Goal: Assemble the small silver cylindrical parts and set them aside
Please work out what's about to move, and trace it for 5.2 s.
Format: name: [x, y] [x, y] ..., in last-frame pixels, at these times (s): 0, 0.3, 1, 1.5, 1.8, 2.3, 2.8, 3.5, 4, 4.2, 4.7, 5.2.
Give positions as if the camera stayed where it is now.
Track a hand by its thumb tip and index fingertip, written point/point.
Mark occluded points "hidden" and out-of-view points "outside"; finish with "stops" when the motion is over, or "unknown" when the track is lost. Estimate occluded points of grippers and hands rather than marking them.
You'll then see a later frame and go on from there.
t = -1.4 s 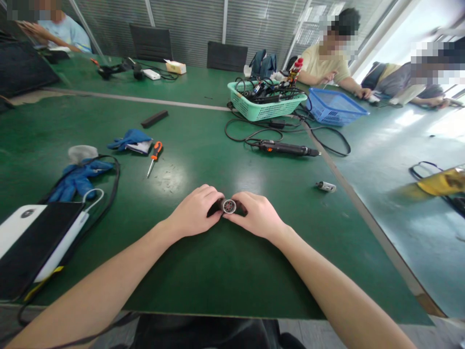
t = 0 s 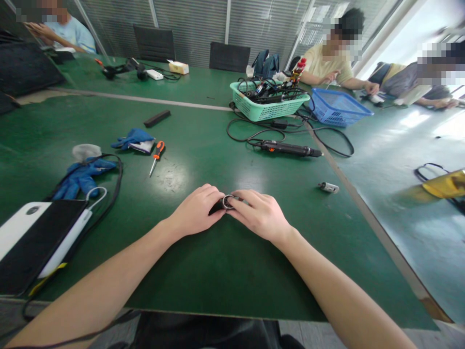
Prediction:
left hand: [223, 210]/[225, 205] [224, 210]/[225, 204] [225, 210]/[226, 203] [222, 206]/[224, 201] [219, 206]/[221, 198] [227, 213]/[231, 196] [225, 211]/[230, 201] [223, 211]/[225, 201] [218, 206]/[222, 202] [219, 206]/[222, 202] [224, 209]/[225, 208] [225, 212]/[225, 211]
right hand: [232, 212]/[227, 204] [231, 211]/[228, 204] [233, 208]/[231, 201] [236, 206]/[237, 195] [234, 208]/[231, 194] [230, 214]/[230, 205] [232, 213]/[229, 204] [233, 212]/[229, 201] [233, 210]/[228, 201] [234, 209]/[230, 201] [230, 213]/[227, 207] [228, 214]/[227, 209]

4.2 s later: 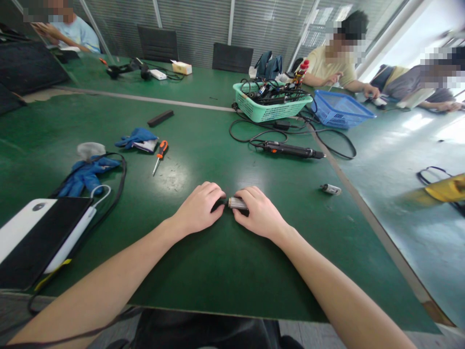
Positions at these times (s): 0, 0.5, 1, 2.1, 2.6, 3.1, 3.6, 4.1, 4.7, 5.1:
left hand: [222, 206]/[225, 202] [227, 209]/[227, 208] [228, 212]/[228, 211] [228, 212]/[227, 210] [228, 212]/[227, 210] [227, 215]/[232, 207] [227, 213]/[231, 207] [227, 212]/[230, 209] stops
right hand: [237, 209]/[233, 201] [233, 213]/[230, 207] [231, 214]/[230, 208] [238, 211]/[234, 210] [238, 210]/[235, 211] [236, 210]/[234, 210] [234, 211]/[232, 210] stops

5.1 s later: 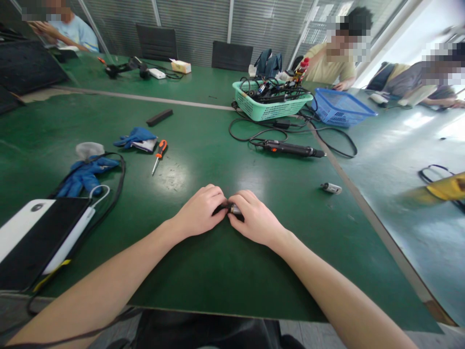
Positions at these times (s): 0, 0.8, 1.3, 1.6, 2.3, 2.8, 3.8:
right hand: [234, 213]/[228, 209] [235, 213]/[230, 205] [235, 212]/[231, 204] [235, 213]/[231, 205] [234, 213]/[227, 208] [249, 203]/[243, 200] [307, 177]/[317, 177]

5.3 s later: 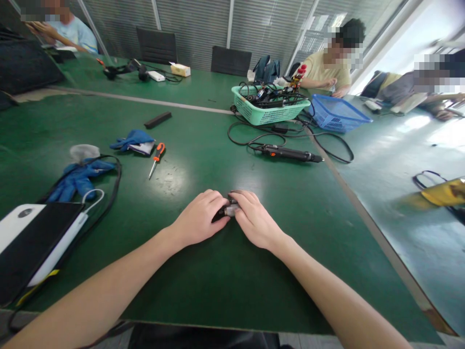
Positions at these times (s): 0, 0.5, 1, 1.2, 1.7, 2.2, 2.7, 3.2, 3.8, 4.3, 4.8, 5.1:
smooth silver cylindrical sleeve: [230, 210] [219, 201] [226, 200] [227, 200] [229, 199] stops
small silver and black cylindrical mechanism: [234, 201] [244, 203] [237, 219] [236, 219] [238, 218] [239, 217] [239, 215] [239, 216] [232, 224] stops
left hand: [227, 217]/[228, 210] [212, 205]/[213, 201] [218, 204]/[224, 198] [219, 206]/[225, 196] [216, 209]/[228, 195] [215, 203]/[217, 199] [216, 204]/[219, 199] [217, 205]/[221, 198] [215, 210]/[223, 206] [220, 219]/[220, 220] stops
right hand: [240, 208]/[227, 197] [246, 204]/[240, 198] [238, 219]/[231, 213] [237, 218]/[232, 212] [236, 217]/[232, 201] [238, 216]/[232, 199] [238, 213]/[233, 196] [238, 216]/[243, 212] [234, 226]/[232, 220] [235, 223]/[236, 220] [235, 222]/[235, 218] [236, 224]/[233, 216]

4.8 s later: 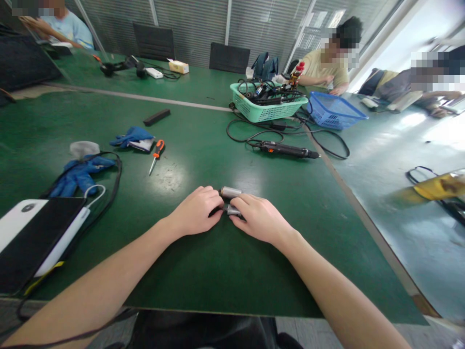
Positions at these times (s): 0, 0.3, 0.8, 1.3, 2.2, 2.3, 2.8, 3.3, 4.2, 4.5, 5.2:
left hand: [221, 211]/[220, 212] [221, 212]/[221, 212] [223, 212]/[223, 214] [216, 205]/[225, 201] [211, 208]/[227, 199] [211, 207]/[227, 199] [218, 208]/[223, 209] stops
right hand: [234, 215]/[234, 211] [235, 216]/[231, 209] [231, 218]/[228, 213] [232, 217]/[230, 214] [233, 215]/[229, 210] [233, 216]/[229, 211] [233, 216]/[230, 210] [233, 216]/[229, 210] [230, 209]/[230, 189] stops

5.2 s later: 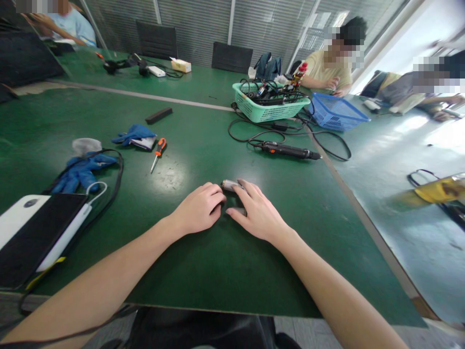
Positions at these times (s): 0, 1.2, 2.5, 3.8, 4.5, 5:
small silver and black cylindrical mechanism: [239, 210] [237, 213] [231, 204] stops
right hand: [230, 210]/[230, 187] [236, 217]/[230, 213] [233, 210]/[228, 202] stops

